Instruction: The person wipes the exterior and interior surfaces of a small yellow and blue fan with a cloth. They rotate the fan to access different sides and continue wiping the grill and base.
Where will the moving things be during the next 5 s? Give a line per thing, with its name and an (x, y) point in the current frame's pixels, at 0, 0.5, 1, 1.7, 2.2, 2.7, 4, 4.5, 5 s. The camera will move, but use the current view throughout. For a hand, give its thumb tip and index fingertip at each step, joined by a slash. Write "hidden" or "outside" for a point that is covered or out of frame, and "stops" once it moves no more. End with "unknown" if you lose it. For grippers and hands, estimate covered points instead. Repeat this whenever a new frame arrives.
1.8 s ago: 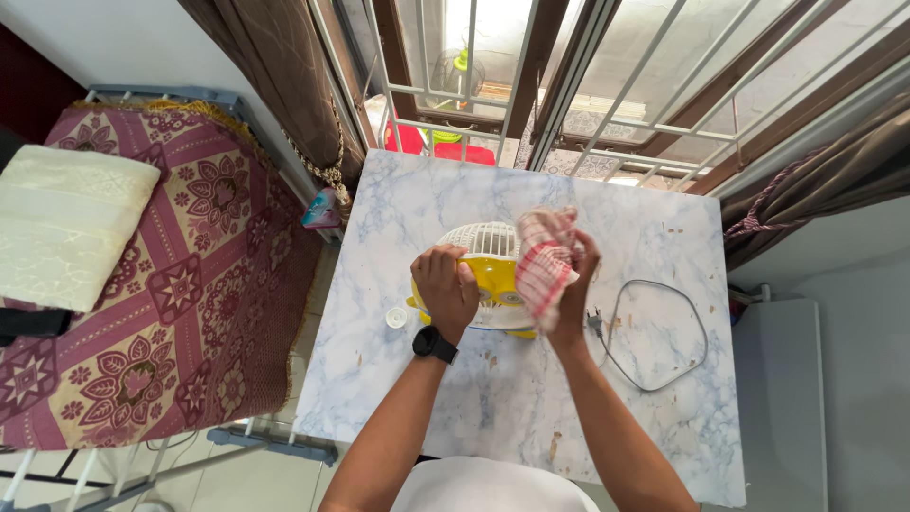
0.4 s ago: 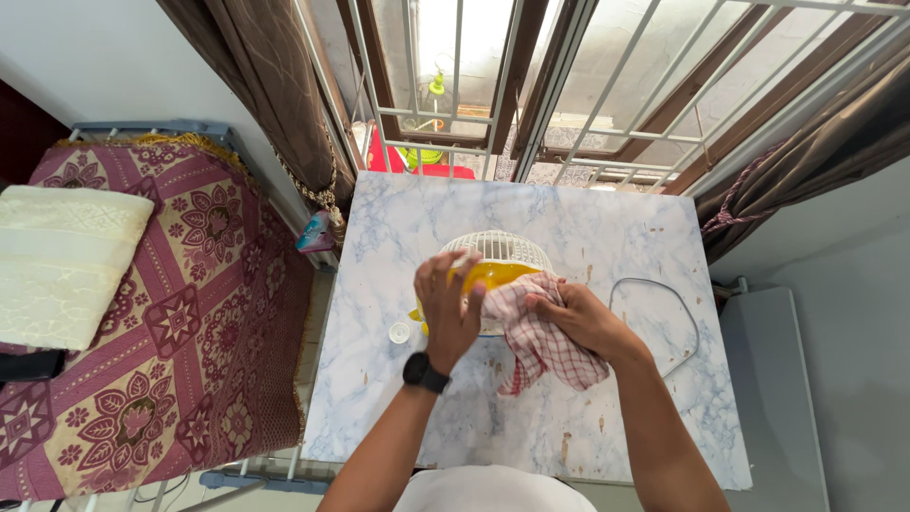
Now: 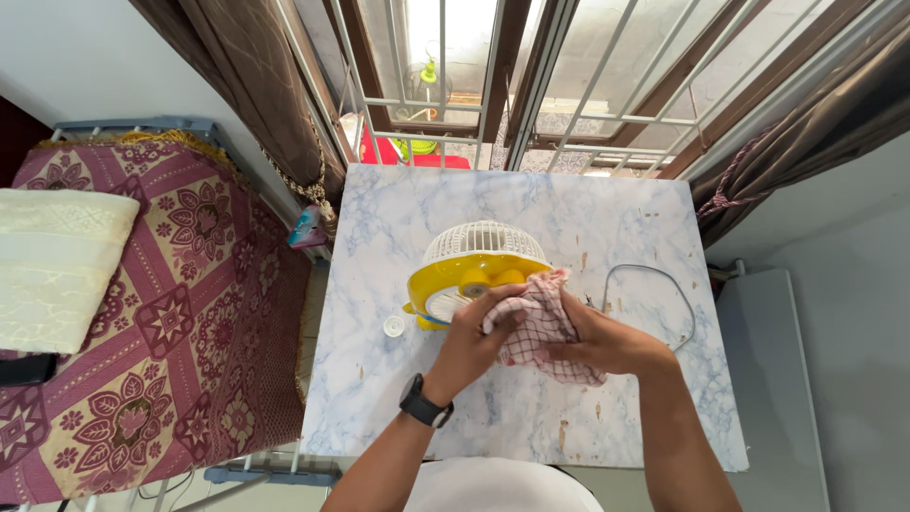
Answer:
red and white checkered cloth: (540, 327) (554, 327) (634, 244) (500, 261) (544, 278) (542, 279) (530, 264) (507, 256) (529, 265)
left hand: (525, 319)/(524, 289) (535, 330)/(540, 296) (456, 265)/(444, 243) (446, 255)/(450, 255) stops
right hand: (543, 350)/(543, 292) (567, 340)/(587, 268) (603, 271)/(645, 254) (469, 296)/(482, 246) (547, 259)/(553, 246) (541, 271)/(548, 249) (536, 274)/(533, 253) (503, 255)/(495, 241) (529, 275)/(534, 256)

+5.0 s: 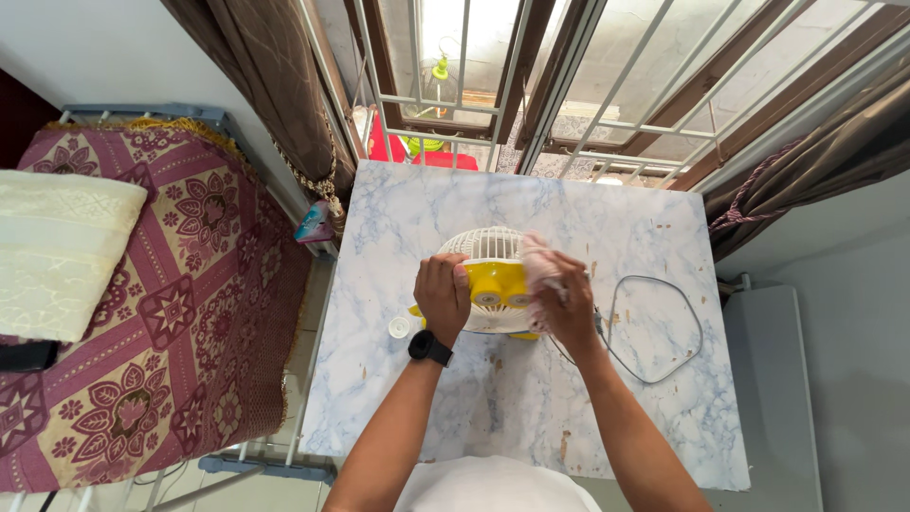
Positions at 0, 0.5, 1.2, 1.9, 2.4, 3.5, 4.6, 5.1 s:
red and white checkered cloth: (545, 274) (507, 255) (486, 269) (489, 282) (508, 259) (535, 267) (560, 306) (555, 282)
right hand: (543, 285)/(550, 265) (490, 256)/(513, 230) (480, 290)/(489, 268) (496, 307)/(497, 282) (494, 271)/(516, 240) (529, 295)/(543, 264) (549, 320)/(571, 293) (538, 312)/(548, 283)

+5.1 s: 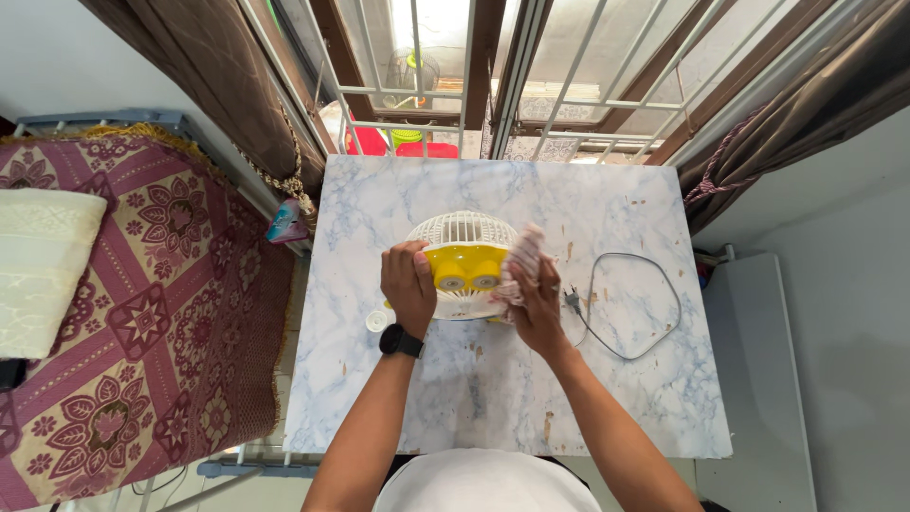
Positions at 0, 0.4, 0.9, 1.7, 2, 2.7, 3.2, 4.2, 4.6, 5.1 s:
red and white checkered cloth: (523, 266) (527, 298) (520, 318) (525, 270) (458, 242) (505, 259) (534, 293) (504, 260) (491, 263) (465, 249)
left hand: (419, 253)/(425, 247) (417, 252)/(424, 246) (417, 251)/(425, 244) (414, 251)/(420, 244) (413, 252)/(419, 244) (412, 251)/(419, 242) (416, 247)/(424, 240) (407, 246)/(416, 239) (408, 247)/(414, 238) (409, 249)/(405, 239)
right hand: (509, 297)/(515, 268) (526, 307)/(545, 274) (525, 308)/(542, 280) (528, 269)/(529, 245) (443, 285)/(440, 252) (500, 269)/(508, 240) (542, 282)/(543, 260) (510, 255)/(507, 236) (474, 276)/(492, 248) (443, 280)/(454, 246)

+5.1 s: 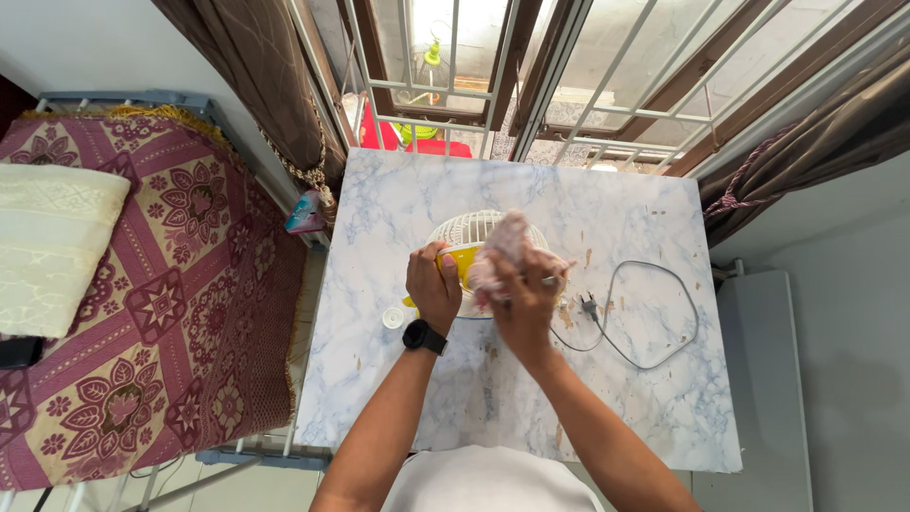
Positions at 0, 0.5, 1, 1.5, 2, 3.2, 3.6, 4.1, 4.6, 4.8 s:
small yellow and blue fan: (486, 265) (483, 267) (494, 267) (489, 276) (526, 328) stops
red and white checkered cloth: (505, 256) (508, 250) (554, 272) (562, 297) (586, 334) (541, 366) (564, 285) (546, 367) (560, 323) (529, 364)
left hand: (448, 253)/(443, 243) (449, 258)/(445, 247) (451, 273)/(448, 252) (432, 274)/(413, 252) (477, 309)/(451, 292) (466, 305)/(445, 291) stops
right hand: (480, 285)/(494, 252) (483, 261)/(501, 232) (552, 275)/(564, 257) (571, 279)/(571, 263) (592, 305)/(598, 306) (533, 387)/(535, 347) (548, 290)/(565, 260) (536, 395)/(533, 356) (543, 341)/(556, 314) (527, 386)/(519, 351)

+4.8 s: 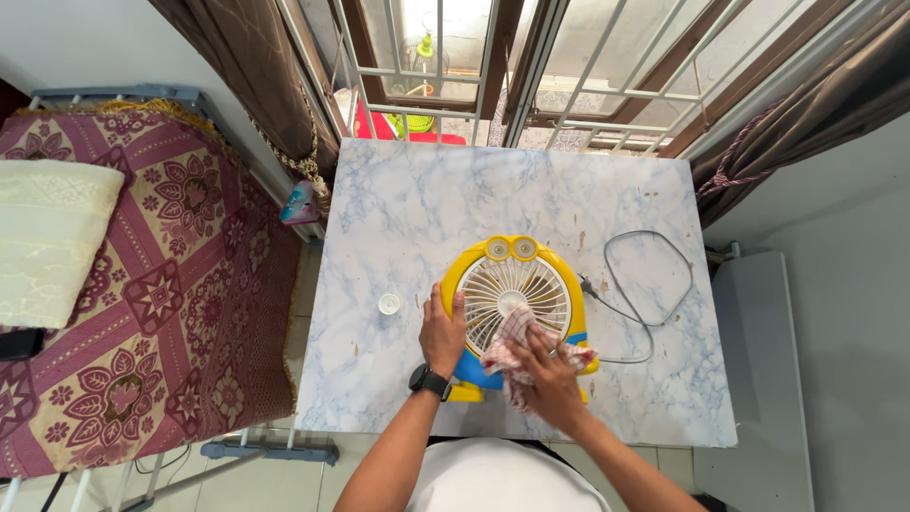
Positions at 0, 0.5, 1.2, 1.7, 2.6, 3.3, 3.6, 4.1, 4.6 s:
red and white checkered cloth: (523, 350) (532, 258) (479, 279) (525, 321) (549, 311) (547, 318) (548, 292) (516, 347) (507, 342)
right hand: (522, 372)/(513, 337) (524, 274)/(515, 245) (479, 300)/(470, 276) (537, 347)/(526, 317) (545, 328)/(548, 307) (541, 335)/(544, 306) (539, 296)/(551, 274) (515, 368)/(506, 333) (501, 361)/(505, 330)

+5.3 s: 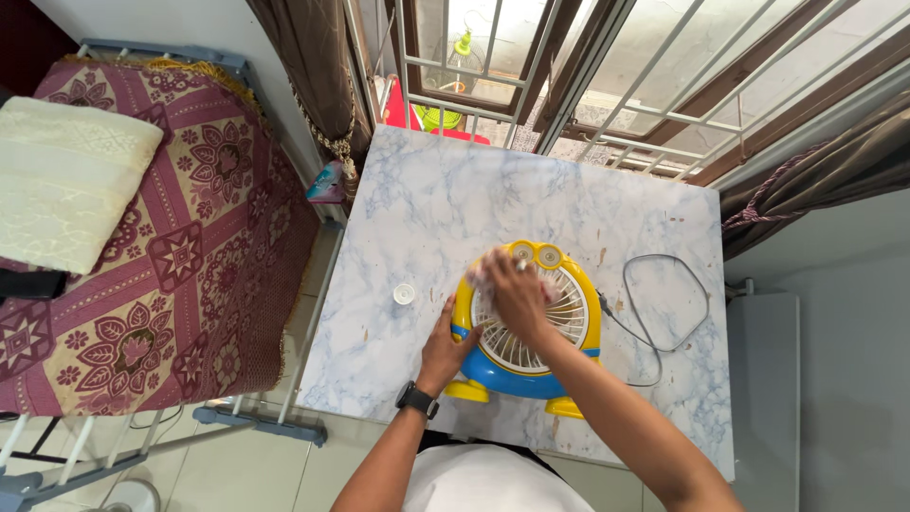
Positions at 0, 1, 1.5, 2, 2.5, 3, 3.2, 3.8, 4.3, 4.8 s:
red and white checkered cloth: (498, 274) (475, 290) (478, 325) (541, 353) (529, 374) (485, 361) (533, 369) (544, 362) (549, 314) (579, 279)
left hand: (481, 330)/(451, 294) (479, 328)/(460, 318) (473, 331)/(449, 295) (484, 326)/(457, 299) (482, 327)/(465, 311) (477, 325)/(466, 313) (483, 328)/(467, 310) (482, 327)/(467, 308) (480, 325)/(464, 308) (482, 328)/(453, 281)
right hand: (497, 285)/(484, 261) (483, 297)/(457, 279) (484, 350)/(474, 313) (535, 371)/(538, 342) (530, 407)/(521, 375) (480, 400)/(470, 361) (529, 396)/(527, 362) (542, 380)/(539, 348) (541, 336)/(544, 309) (568, 290)/(583, 268)

